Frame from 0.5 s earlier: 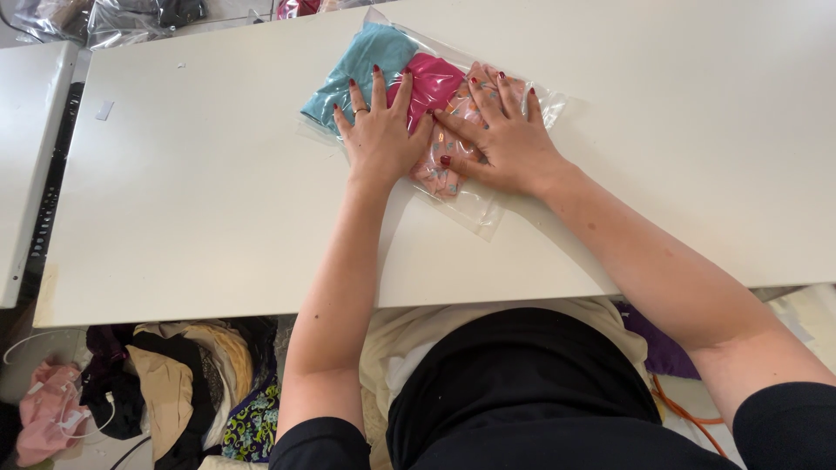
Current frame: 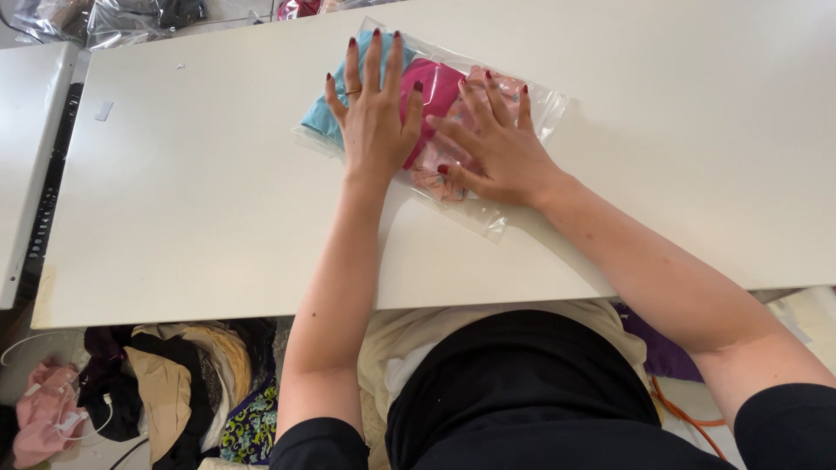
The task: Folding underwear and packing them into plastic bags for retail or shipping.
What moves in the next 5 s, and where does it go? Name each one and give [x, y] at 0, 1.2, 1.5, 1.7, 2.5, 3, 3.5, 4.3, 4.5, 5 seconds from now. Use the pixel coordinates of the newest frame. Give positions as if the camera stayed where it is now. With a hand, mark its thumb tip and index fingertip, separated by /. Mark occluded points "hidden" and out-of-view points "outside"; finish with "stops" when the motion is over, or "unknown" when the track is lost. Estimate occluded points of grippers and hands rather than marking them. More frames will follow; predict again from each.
clear plastic bag of folded underwear: [423, 116] [385, 101] [381, 95] [380, 94] [380, 99] [393, 109] [392, 114] [391, 114] [396, 111] [387, 112]
left hand: [416, 87]/[397, 40] [463, 194]/[476, 169] [471, 140]/[466, 140] [469, 125]/[461, 126] [463, 142]/[461, 109] [479, 128]/[466, 133] [453, 143]/[450, 151] [466, 147]/[446, 146] [469, 128]/[447, 131] [441, 143]/[420, 155]
right hand: [439, 166]/[429, 122] [521, 86]/[512, 68] [506, 96]/[498, 77] [507, 129]/[472, 110] [470, 132]/[473, 137] [488, 118]/[487, 130] [466, 130]/[470, 137] [477, 117]/[486, 128] [491, 112]/[492, 121] [466, 140]/[481, 136]

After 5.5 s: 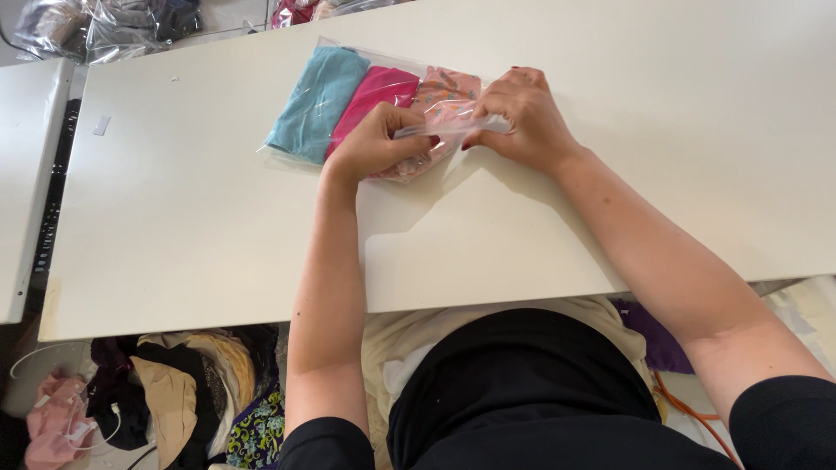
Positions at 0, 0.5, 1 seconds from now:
left hand: [433, 141]/[403, 154] [388, 96]/[418, 110] [409, 101]/[379, 63]
right hand: [461, 141]/[478, 128] [507, 118]/[479, 116] [445, 148]/[429, 105]

